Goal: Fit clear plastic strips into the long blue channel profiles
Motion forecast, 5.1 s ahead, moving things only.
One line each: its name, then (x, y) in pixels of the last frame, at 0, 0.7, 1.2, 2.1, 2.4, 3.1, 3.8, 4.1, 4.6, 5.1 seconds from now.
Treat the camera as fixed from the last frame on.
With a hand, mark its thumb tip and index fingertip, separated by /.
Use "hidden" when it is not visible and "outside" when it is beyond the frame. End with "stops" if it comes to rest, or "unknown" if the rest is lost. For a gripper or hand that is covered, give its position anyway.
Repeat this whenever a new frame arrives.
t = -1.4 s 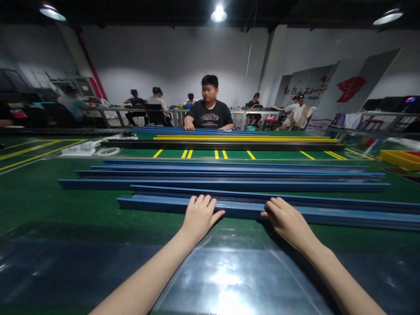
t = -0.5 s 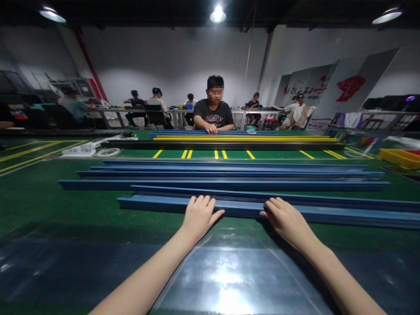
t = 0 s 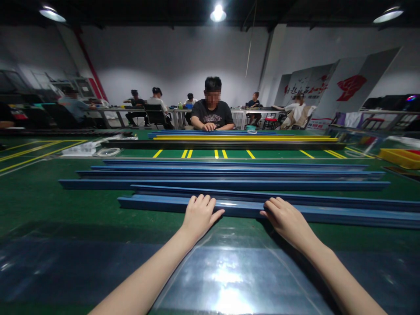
long blue channel profile: (262, 207) (263, 207) (262, 206) (270, 207) (272, 208) (261, 206) (254, 211) (255, 211) (252, 213) (252, 212)
left hand: (223, 210)/(212, 208) (223, 210)/(212, 207) (222, 210)/(212, 208) (220, 209)/(213, 208) (217, 203)/(210, 208) (188, 206)/(184, 202) (183, 213)/(180, 211) (185, 214)/(182, 214) stops

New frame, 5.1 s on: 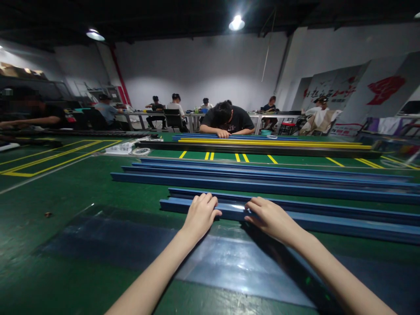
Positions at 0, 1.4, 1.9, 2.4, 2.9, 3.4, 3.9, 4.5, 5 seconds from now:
long blue channel profile: (285, 214) (267, 213) (269, 213) (268, 214) (269, 214) (269, 214) (268, 212) (266, 214) (264, 214)
left hand: (219, 210)/(216, 209) (199, 210)/(197, 205) (192, 209)/(189, 204) (192, 208)/(189, 205) (193, 206)/(189, 205) (193, 206)/(189, 206) (193, 206)/(187, 205) (194, 209)/(182, 206) (182, 206)/(177, 207)
right hand: (247, 216)/(247, 214) (226, 212)/(231, 211) (226, 211)/(229, 211) (226, 211)/(228, 211) (226, 211)/(228, 211) (226, 211)/(227, 211) (226, 211)/(228, 211) (231, 211)/(228, 214) (230, 212)/(230, 215)

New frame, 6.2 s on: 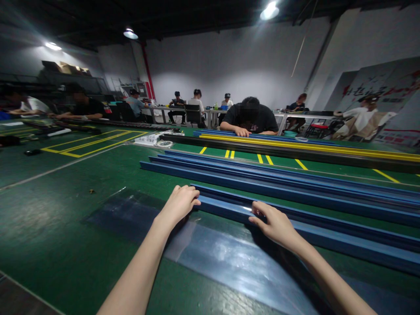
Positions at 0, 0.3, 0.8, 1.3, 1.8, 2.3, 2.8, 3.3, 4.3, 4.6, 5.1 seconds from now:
long blue channel profile: (294, 226) (295, 227) (296, 227) (293, 226) (290, 226) (292, 225) (315, 229) (332, 234) (294, 226) (290, 225) (287, 226)
left hand: (199, 200)/(196, 203) (205, 205)/(201, 204) (215, 208)/(213, 204) (205, 204)/(202, 202) (206, 204)/(203, 203) (207, 205)/(199, 202) (216, 212)/(211, 205) (230, 214)/(225, 207) (206, 204)/(203, 201) (206, 203)/(203, 202) (207, 203)/(204, 204)
right hand: (250, 216)/(255, 218) (251, 216)/(254, 218) (251, 217)/(253, 218) (248, 216)/(251, 217) (229, 212)/(229, 210) (227, 209)/(228, 213) (273, 225)/(271, 222) (292, 230)/(291, 228) (225, 212)/(223, 208) stops

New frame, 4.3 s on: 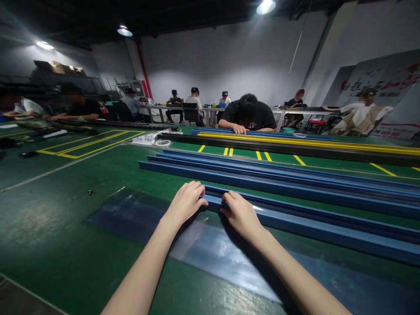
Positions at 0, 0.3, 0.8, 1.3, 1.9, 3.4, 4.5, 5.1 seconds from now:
long blue channel profile: (293, 220) (290, 220) (287, 221) (287, 222) (288, 222) (312, 225) (310, 222) (297, 216)
left hand: (206, 202)/(202, 198) (206, 201)/(203, 200) (206, 200)/(203, 201) (207, 202)/(203, 201) (207, 202)/(199, 200) (239, 213)/(236, 206) (240, 207)/(243, 205) (218, 199)/(220, 198)
right hand: (225, 209)/(223, 205) (225, 208)/(223, 206) (224, 208)/(224, 208) (224, 208)/(223, 206) (225, 208)/(224, 206) (292, 223)/(295, 224) (270, 217)/(268, 213) (310, 221)/(320, 225)

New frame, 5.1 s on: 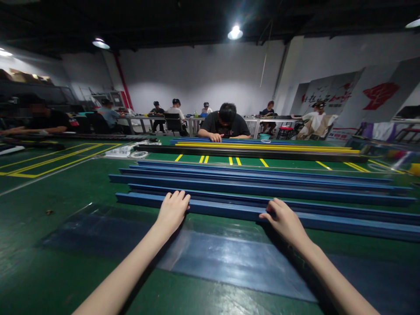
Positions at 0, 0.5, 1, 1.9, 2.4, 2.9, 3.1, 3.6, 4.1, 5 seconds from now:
long blue channel profile: (256, 210) (256, 211) (247, 207) (236, 203) (239, 201) (233, 196) stops
long blue channel profile: (244, 173) (244, 173) (244, 173) (244, 173) (244, 173) (244, 173) (244, 173) (243, 178) (245, 178) (251, 183)
left hand: (186, 203)/(189, 202) (223, 208)/(227, 209) (195, 201)/(200, 202) (214, 191)/(209, 196) (203, 184)/(202, 188) (203, 180)/(201, 182) (212, 176)/(210, 176) (222, 174)/(220, 177) (223, 171)/(219, 170) (213, 181)/(208, 181)
right hand: (261, 212)/(268, 215) (239, 210)/(241, 211) (265, 210)/(264, 210) (264, 206)/(263, 208) (282, 206)/(282, 208) (272, 200)/(274, 202) (265, 185)/(269, 189) (260, 176)/(262, 180) (257, 173)/(262, 172) (275, 182)/(283, 185)

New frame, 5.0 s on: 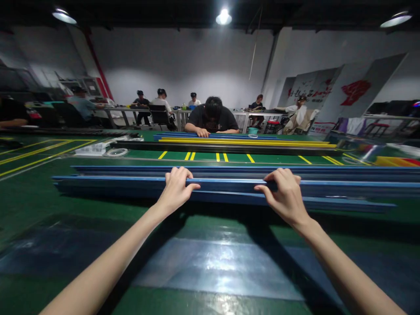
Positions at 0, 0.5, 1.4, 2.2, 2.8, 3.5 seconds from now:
long blue channel profile: (236, 181) (233, 210) (231, 210) stops
clear plastic strip: (217, 262) (217, 262) (217, 262) (223, 254) (222, 249) (223, 252)
left hand: (196, 183)/(190, 182) (189, 212)/(183, 212) (192, 215)/(191, 212) (193, 295)/(205, 236) (191, 288)/(207, 236) (192, 296)/(208, 242)
right hand: (258, 183)/(266, 185) (251, 215)/(257, 219) (242, 215)/(245, 212) (267, 301)/(248, 242) (264, 294)/(248, 248) (264, 302)/(250, 255)

